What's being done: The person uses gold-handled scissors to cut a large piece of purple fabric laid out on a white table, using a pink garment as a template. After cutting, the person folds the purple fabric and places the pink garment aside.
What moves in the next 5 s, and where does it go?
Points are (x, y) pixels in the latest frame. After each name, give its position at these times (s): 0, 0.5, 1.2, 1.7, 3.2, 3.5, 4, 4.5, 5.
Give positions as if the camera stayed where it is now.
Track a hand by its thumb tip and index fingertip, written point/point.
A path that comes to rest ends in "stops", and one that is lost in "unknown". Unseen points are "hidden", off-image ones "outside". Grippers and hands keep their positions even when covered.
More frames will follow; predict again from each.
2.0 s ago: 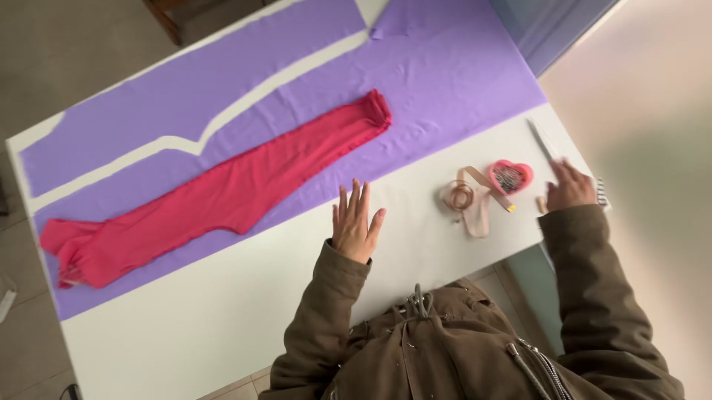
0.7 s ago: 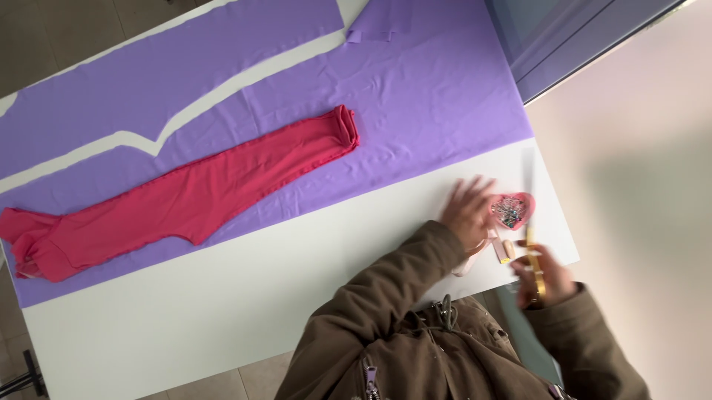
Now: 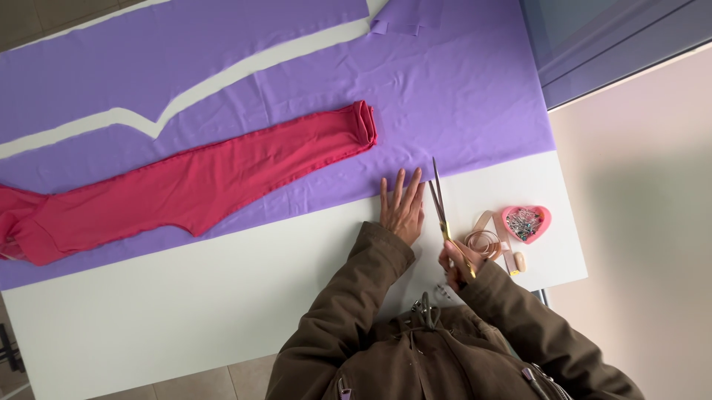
gold-handled scissors: (444, 226) (435, 209) (437, 214) (435, 204) (435, 186) (434, 174) (435, 168) stops
right hand: (448, 244)/(444, 265) (436, 225)/(432, 240) (436, 231)/(438, 247) (433, 218)/(434, 238) (434, 197)/(436, 218) (436, 186)/(438, 210) (435, 199)/(428, 183) (435, 180)/(435, 201) (432, 178)/(430, 184)

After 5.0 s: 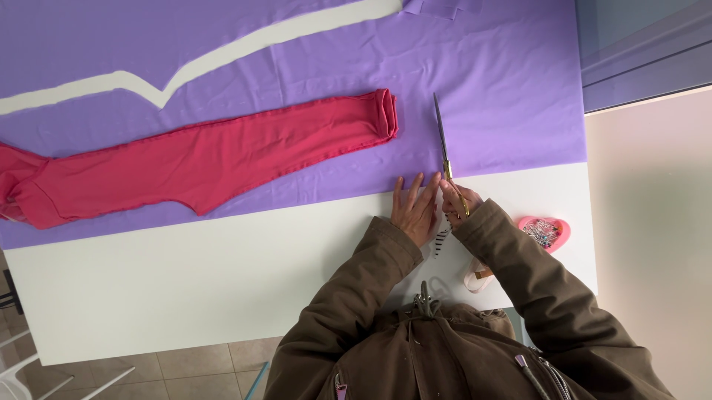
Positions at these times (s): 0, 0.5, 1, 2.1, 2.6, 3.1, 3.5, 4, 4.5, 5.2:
gold-handled scissors: (447, 167) (449, 156) (453, 148) (448, 139) (448, 133) (447, 126) (447, 130) (445, 121) (443, 112) (443, 110)
right hand: (443, 183)/(441, 188) (453, 175)/(448, 166) (459, 181)/(451, 177) (450, 174)/(449, 158) (448, 170)/(438, 143) (443, 136)/(432, 148) (442, 136)/(430, 158) (440, 129)/(428, 151) (439, 119)/(430, 148) (438, 115)/(427, 143)

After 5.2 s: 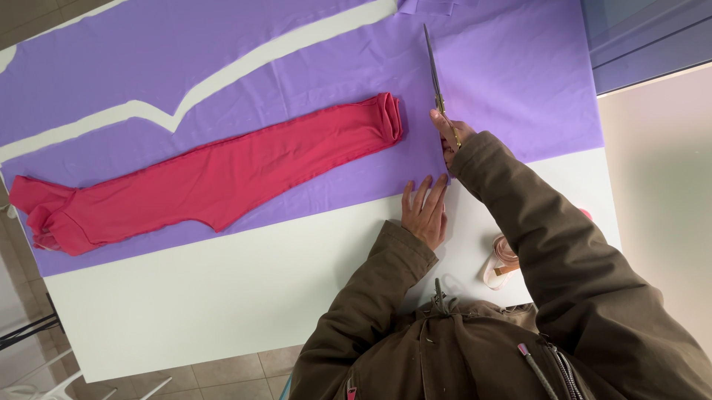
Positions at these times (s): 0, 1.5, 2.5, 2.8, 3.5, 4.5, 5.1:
gold-handled scissors: (439, 102) (459, 142) (378, 262) (286, 325) outside (73, 344) (133, 263)
left hand: (439, 208)/(442, 184) (441, 218)/(445, 188) (355, 242)/(332, 221) (301, 295)/(276, 280) (203, 383)/(181, 388) (43, 309)/(16, 302) (49, 210)/(21, 190)
right hand: (435, 108)/(427, 136) (467, 162)/(471, 160) (393, 275)/(410, 291) (300, 334)/(323, 348) outside (71, 361)/(92, 364) (130, 271)/(136, 285)

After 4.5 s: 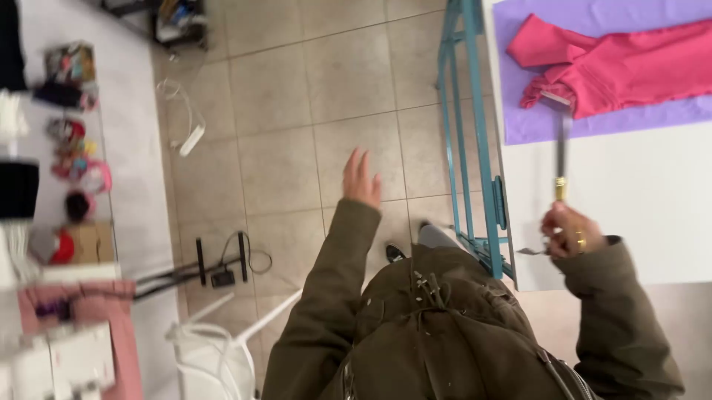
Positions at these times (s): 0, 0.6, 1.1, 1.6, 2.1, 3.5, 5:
gold-handled scissors: (561, 187) (566, 70) (577, 109) (594, 112) (620, 146) (617, 138) outside
pink garment: (629, 69) (629, 69) (673, 47) (687, 18) stops
left hand: (377, 174)/(366, 151) (491, 41)/(487, 3) (593, 104)/(618, 81) (525, 115)/(555, 90) (483, 112)/(497, 88) (471, 135)/(493, 121) (554, 86)/(574, 58)
right hand: (551, 210)/(543, 231) (528, 147)/(517, 170) (527, 186)/(524, 204) (549, 190)/(543, 204) (584, 215)/(586, 238) (569, 210)/(569, 231) (596, 206)/(611, 214)

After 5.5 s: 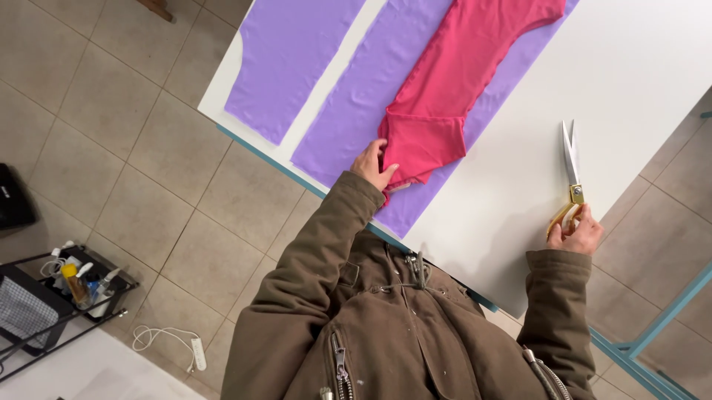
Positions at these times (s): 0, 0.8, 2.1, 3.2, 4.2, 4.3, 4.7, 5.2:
gold-handled scissors: (575, 191) (568, 204) stops
pink garment: (462, 72) (444, 62) (447, 118) (456, 113) (462, 108) (459, 108) (459, 114) (463, 119)
left hand: (397, 165)/(384, 140) (388, 165)/(378, 164) (351, 154)/(352, 148) (408, 198)/(406, 194) (410, 175)/(406, 171) (405, 187)/(403, 181) (401, 207)/(407, 201) (427, 198)/(437, 181)
right hand: (557, 222)/(587, 202) (469, 161)/(483, 145) (440, 198)/(426, 190) (433, 199)/(438, 194) (432, 186)/(437, 186) (431, 194)/(437, 199) (424, 229)/(431, 231) (423, 228)/(435, 219)

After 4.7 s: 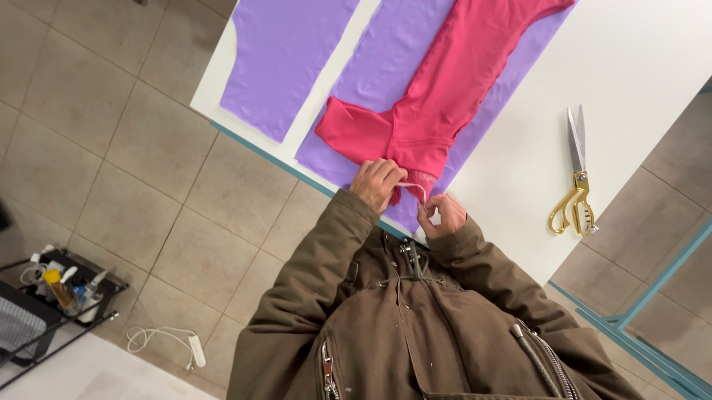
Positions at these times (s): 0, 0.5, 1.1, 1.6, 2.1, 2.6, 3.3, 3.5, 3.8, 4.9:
pink garment: (456, 80) (459, 85) (476, 75) (479, 71) (494, 61) (494, 61) (494, 61) (494, 61) (455, 86) (464, 84)
left hand: (396, 185)/(402, 178) (422, 174)/(433, 155) (431, 180)/(443, 153) (427, 188)/(444, 161) (433, 212)/(441, 190) (367, 170)/(377, 153) (315, 174)/(303, 157) (328, 150)/(301, 127) (337, 129)/(328, 125) (390, 170)/(394, 163)
right hand: (420, 207)/(428, 209) (419, 206)/(431, 196) (420, 226)/(421, 225) (511, 105)/(526, 82) (512, 41)/(529, 6) (519, 46)/(525, 6) (430, 181)/(414, 160) (428, 186)/(410, 167) (429, 192)/(411, 174) (430, 168)/(430, 161)

